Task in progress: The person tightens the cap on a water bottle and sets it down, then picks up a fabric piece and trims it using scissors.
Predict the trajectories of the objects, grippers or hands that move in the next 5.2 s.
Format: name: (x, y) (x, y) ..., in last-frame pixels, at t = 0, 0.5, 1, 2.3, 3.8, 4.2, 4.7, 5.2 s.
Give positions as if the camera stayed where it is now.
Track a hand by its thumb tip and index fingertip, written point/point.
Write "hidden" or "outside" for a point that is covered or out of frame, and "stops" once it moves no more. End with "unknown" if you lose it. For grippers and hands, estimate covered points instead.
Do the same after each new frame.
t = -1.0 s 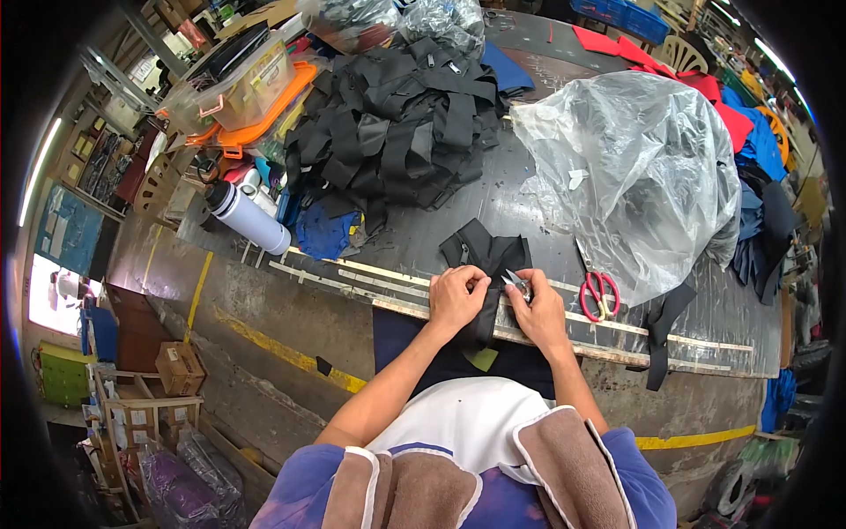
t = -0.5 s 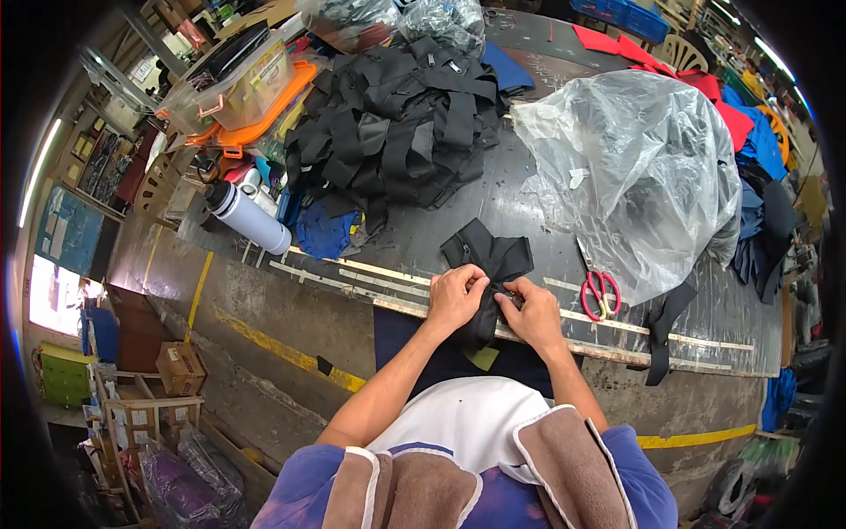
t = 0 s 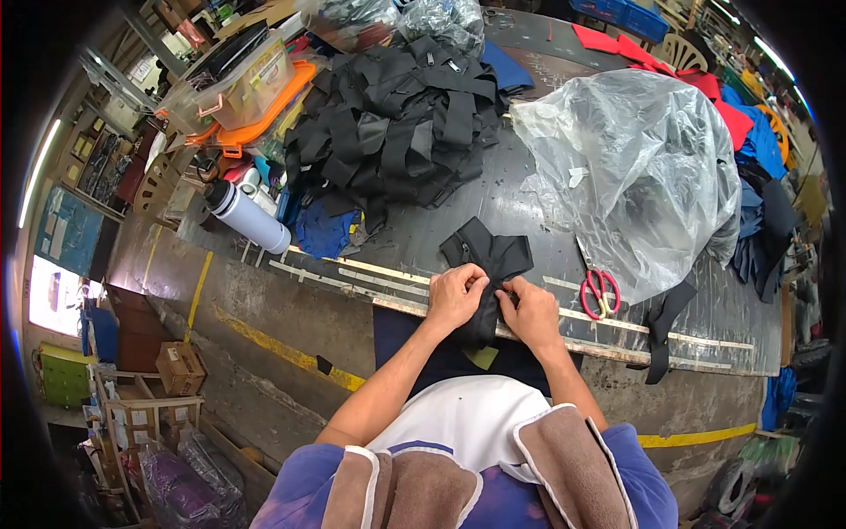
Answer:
black fabric piece with zipper: (486, 275) (487, 275) (488, 275) (490, 276) (493, 278) (510, 273) (493, 285) (485, 282)
small thread snips: (510, 296) (509, 296) (512, 295) (511, 301) (553, 291) stops
left hand: (485, 278)/(480, 277) (486, 279)/(481, 277) (484, 279)/(480, 278) (489, 293)/(486, 292) (479, 252)/(470, 236) (480, 247)/(466, 227) (471, 261)/(473, 253) (470, 259)/(467, 252)
right hand: (501, 293)/(509, 289) (499, 293)/(507, 288) (505, 293)/(512, 288) (505, 304)/(514, 293) (547, 295)/(563, 276) (519, 306)/(528, 265) (517, 296)/(515, 282) (562, 290)/(565, 279)

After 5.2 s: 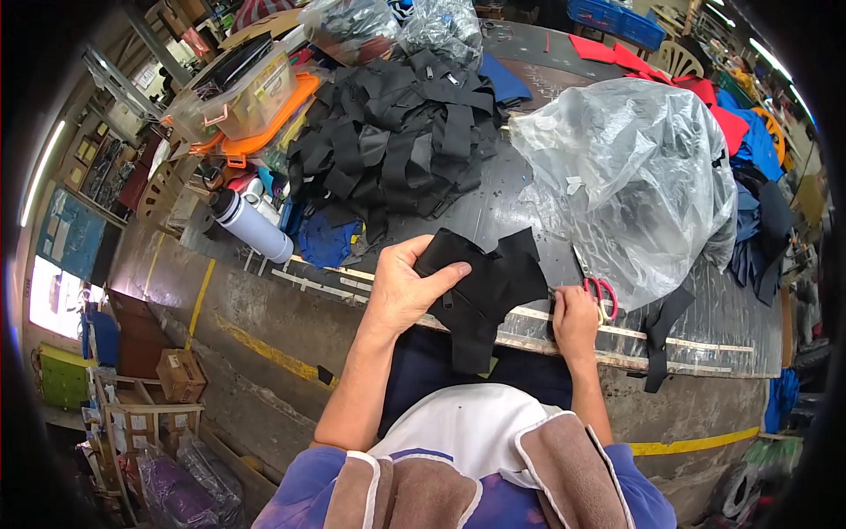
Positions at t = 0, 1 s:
small thread snips: (554, 295) (523, 279)
left hand: (466, 266)/(464, 259) (476, 280)/(470, 270)
right hand: (559, 297)/(562, 286) (521, 284)/(526, 266)

